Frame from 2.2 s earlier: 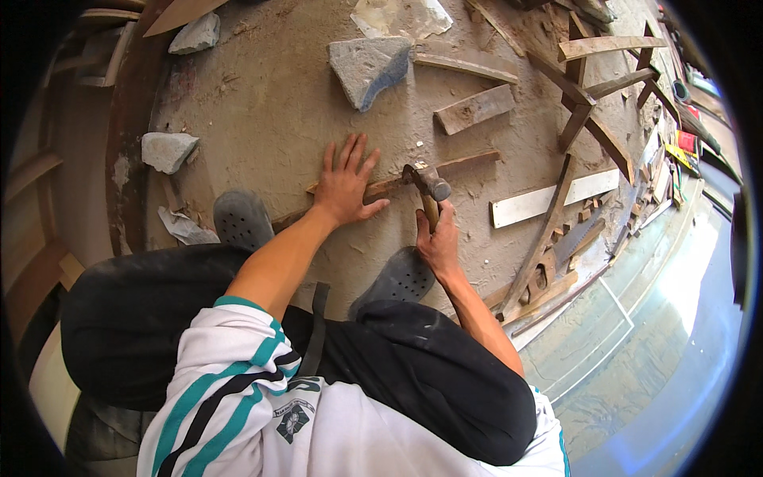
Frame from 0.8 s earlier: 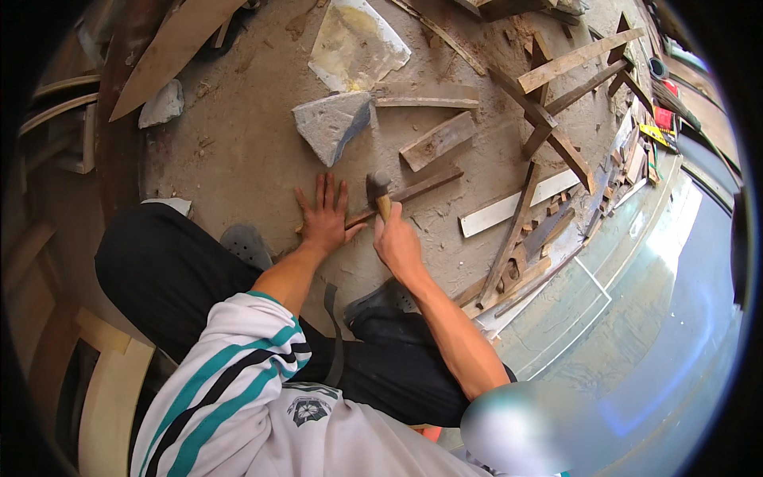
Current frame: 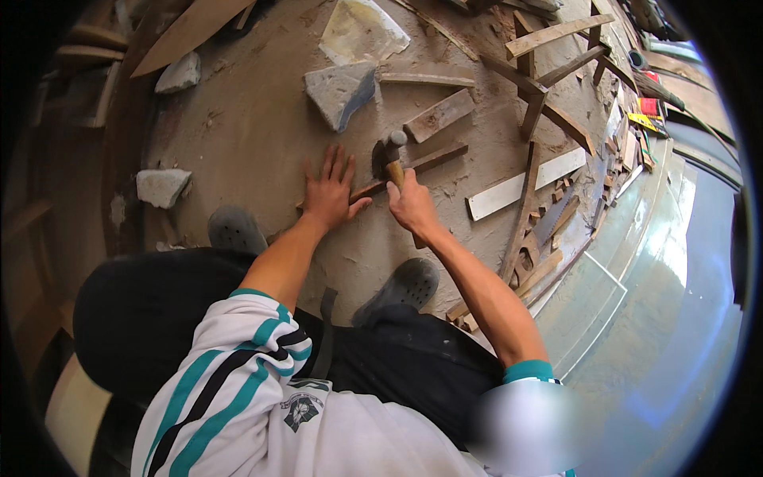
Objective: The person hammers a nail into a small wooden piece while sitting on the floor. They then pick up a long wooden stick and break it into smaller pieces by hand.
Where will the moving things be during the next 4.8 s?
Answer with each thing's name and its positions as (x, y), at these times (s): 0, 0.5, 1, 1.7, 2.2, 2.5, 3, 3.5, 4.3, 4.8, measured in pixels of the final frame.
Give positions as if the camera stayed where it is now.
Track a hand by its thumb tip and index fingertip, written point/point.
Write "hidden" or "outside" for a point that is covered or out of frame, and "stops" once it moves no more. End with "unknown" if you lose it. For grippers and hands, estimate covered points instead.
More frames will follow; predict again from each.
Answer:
claw hammer: (393, 167) (402, 193) (401, 192) (391, 169) (401, 187) (400, 194) (399, 194) (397, 191) (392, 181) (402, 189)
left hand: (368, 201)/(350, 158) (365, 204)/(356, 167) (365, 204)/(361, 172) (367, 205)/(363, 175) (365, 203)/(361, 170) (363, 207)/(361, 174) (361, 205)/(365, 172) (362, 206)/(365, 177) stops
right hand: (390, 185)/(404, 179) (392, 208)/(406, 193) (394, 206)/(406, 198) (389, 186)/(406, 188) (392, 201)/(407, 194) (389, 206)/(404, 194) (391, 207)/(404, 200) (392, 206)/(406, 204) (387, 196)/(402, 196) (393, 201)/(399, 204)

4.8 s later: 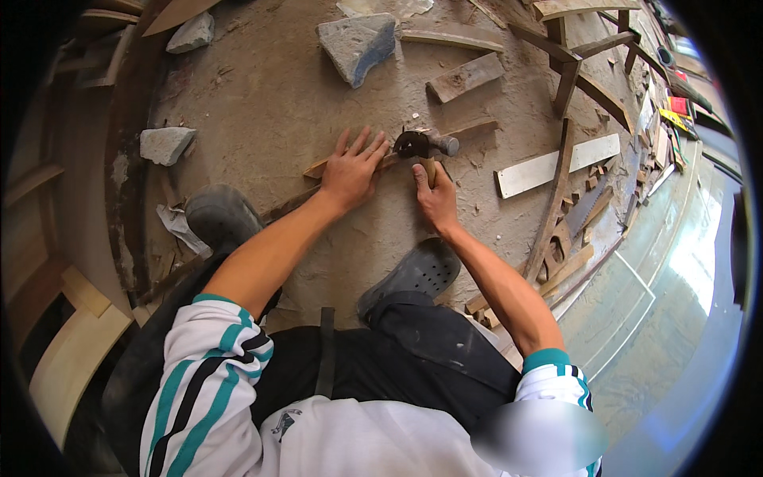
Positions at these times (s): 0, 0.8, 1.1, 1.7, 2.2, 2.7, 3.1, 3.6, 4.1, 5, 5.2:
claw hammer: (426, 155) (425, 164) (420, 165) (409, 142) (413, 135) (431, 126) (461, 152) (446, 172) (431, 168) (427, 164) (471, 159)
long brown wooden stick: (389, 160) (379, 169) (383, 170) (383, 170) (381, 163) (384, 159) (386, 161) (376, 169) (369, 172) (364, 178) (364, 175)
small brown wooden piece: (315, 169) hidden hidden hidden hidden hidden (312, 172) (326, 167) (341, 161) stops
left hand: (378, 170)/(388, 141) (361, 150)/(333, 120) (364, 158)/(340, 124) (360, 159)/(340, 121) (362, 145)/(340, 114) (374, 147)/(348, 117) (385, 170)/(378, 129) (374, 186)/(366, 138) (346, 157)/(313, 130) stops
right hand: (415, 167)/(422, 172) (426, 169)/(420, 193) (419, 168)/(419, 190) (408, 148)/(411, 180) (415, 141)/(416, 183) (437, 136)/(423, 163) (451, 172)/(464, 167) (428, 182)/(433, 169) (422, 185)/(422, 177) (426, 166)/(422, 182) (452, 166)/(431, 179)

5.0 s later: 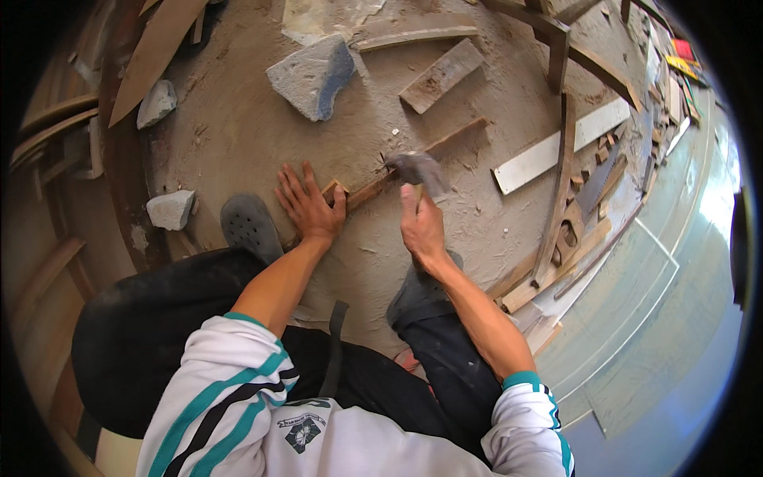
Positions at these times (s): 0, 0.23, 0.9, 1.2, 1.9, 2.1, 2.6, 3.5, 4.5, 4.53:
claw hammer: (416, 179) (458, 170) (427, 193) (395, 188) (440, 174) (447, 163) (450, 172) (398, 185) (488, 147) (485, 147)
long brown wooden stick: (361, 197) (360, 194) (365, 197) (363, 193) (369, 194) (367, 192) (366, 193) hidden (366, 180) (366, 181)
right hand: (413, 185)/(415, 196) (438, 185)/(421, 196) (397, 199)/(401, 198) (385, 197)/(388, 204) (425, 175)/(403, 194) (446, 170)/(423, 194) (428, 179)/(412, 197) (387, 192)/(399, 184) (479, 155)/(493, 193) (477, 157)/(492, 193)

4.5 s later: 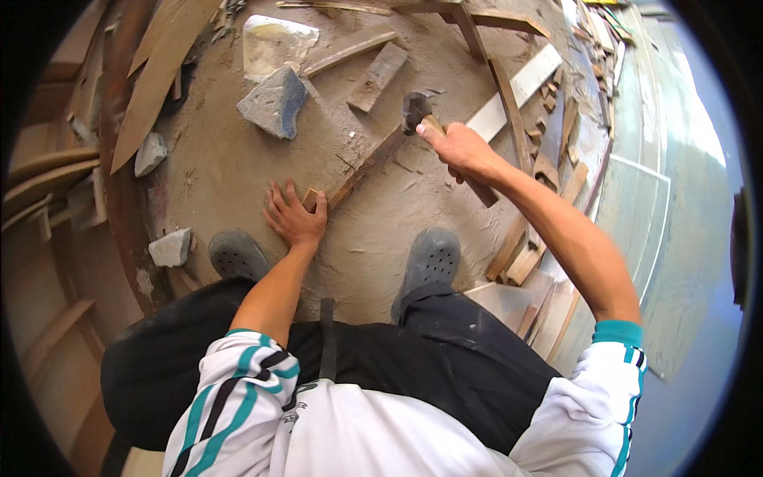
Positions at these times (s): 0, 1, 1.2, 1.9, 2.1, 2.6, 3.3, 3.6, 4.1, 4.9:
claw hammer: (426, 119) (426, 140) (439, 151) (449, 185) (463, 180) (454, 167) (444, 119) (421, 113) (420, 117) (383, 125)
long brown wooden stick: (341, 193) (346, 202) (347, 201) (353, 187) (359, 155) (386, 93) (386, 93) (350, 184) (328, 215) (343, 159)
flat rectangular wooden block: (378, 78) (378, 78) (378, 78) (378, 78) (378, 78) (376, 70) (346, 120) (332, 139) (336, 132) (336, 132)
small brown wooden piece: (311, 198) (314, 200) (308, 204) (331, 232) stops
left hand: (320, 194)/(288, 178) (350, 207)/(318, 185) (353, 208)/(327, 184) (354, 197)/(339, 181) (362, 173)/(346, 158) (370, 96)/(352, 80) (353, 154)/(324, 132) (349, 178)/(314, 173) (323, 234)/(309, 219) (355, 176)/(321, 156)
right hand: (420, 129)/(447, 159) (421, 147)/(434, 164) (432, 165)/(446, 178) (440, 202)/(454, 208) (453, 197)/(465, 203) (445, 180)/(452, 188) (428, 145)/(438, 128) (427, 131)/(424, 110) (425, 136)/(425, 123) (396, 133)/(398, 121)

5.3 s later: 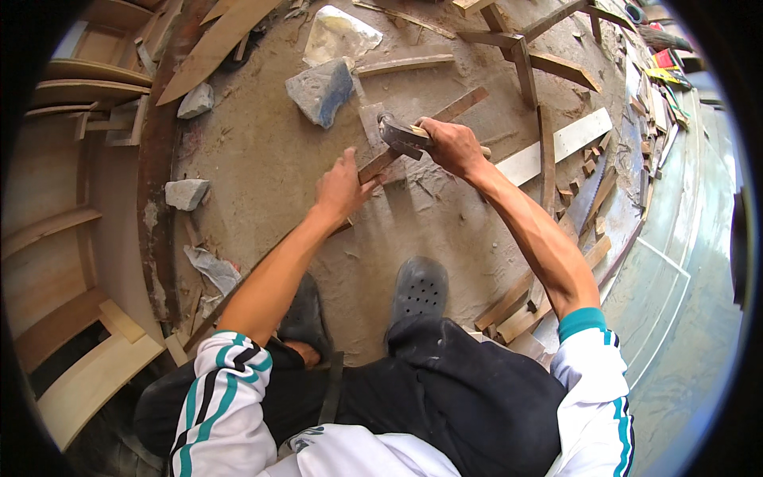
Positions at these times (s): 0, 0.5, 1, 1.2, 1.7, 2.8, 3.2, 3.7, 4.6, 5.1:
claw hammer: (409, 137) (410, 128) (417, 116) (411, 117) (413, 121) (432, 163) (458, 170) (476, 172) (476, 187) (482, 177)
long brown wooden stick: (372, 168) (383, 152) (388, 152) (385, 154) (375, 163) (380, 170) (377, 170) (375, 173) stops
flat rectangular wooden block: (376, 131) (383, 160) (385, 149) (383, 146) (373, 144) stops
left hand: (379, 180)/(352, 146) (385, 172)/(380, 118) (398, 168)/(380, 117) (397, 166)/(379, 117) (387, 171)/(361, 139) (376, 186)/(362, 178) (376, 185)/(361, 180) (374, 186)/(359, 182) stops
right hand: (423, 137)/(421, 130) (418, 138)/(424, 126) (414, 139)/(424, 125) (412, 141)/(419, 124) (409, 142)/(416, 125) (428, 184)/(434, 178) (430, 182)/(440, 182) (435, 186)/(439, 191) (442, 196)/(446, 196) (446, 187)/(448, 186)

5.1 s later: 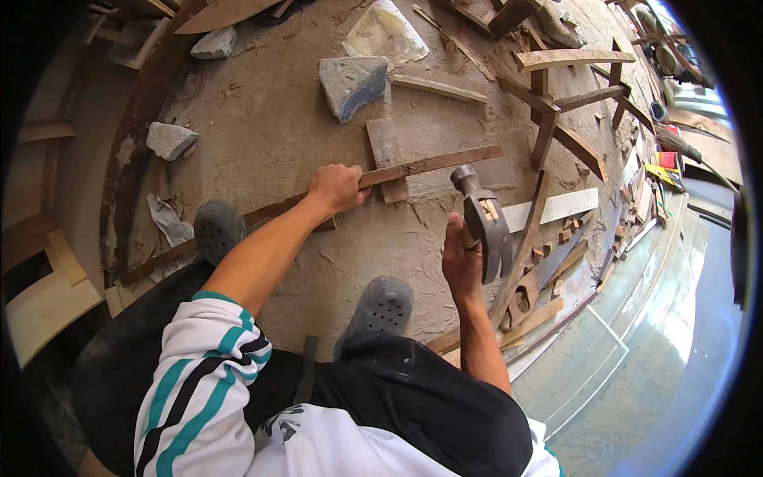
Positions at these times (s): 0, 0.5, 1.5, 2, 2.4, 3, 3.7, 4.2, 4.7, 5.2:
claw hammer: (482, 223) (471, 221) (451, 199) (450, 207) (450, 185) (459, 204) (447, 190) (434, 193) (445, 196) (443, 209)
right hand: (446, 222)/(447, 220) (438, 209)/(440, 209) (434, 211)/(440, 208) (431, 215)/(435, 209) (435, 199)/(439, 196) (430, 203)/(432, 201) (431, 201)/(437, 203) (428, 210)/(433, 211) stops

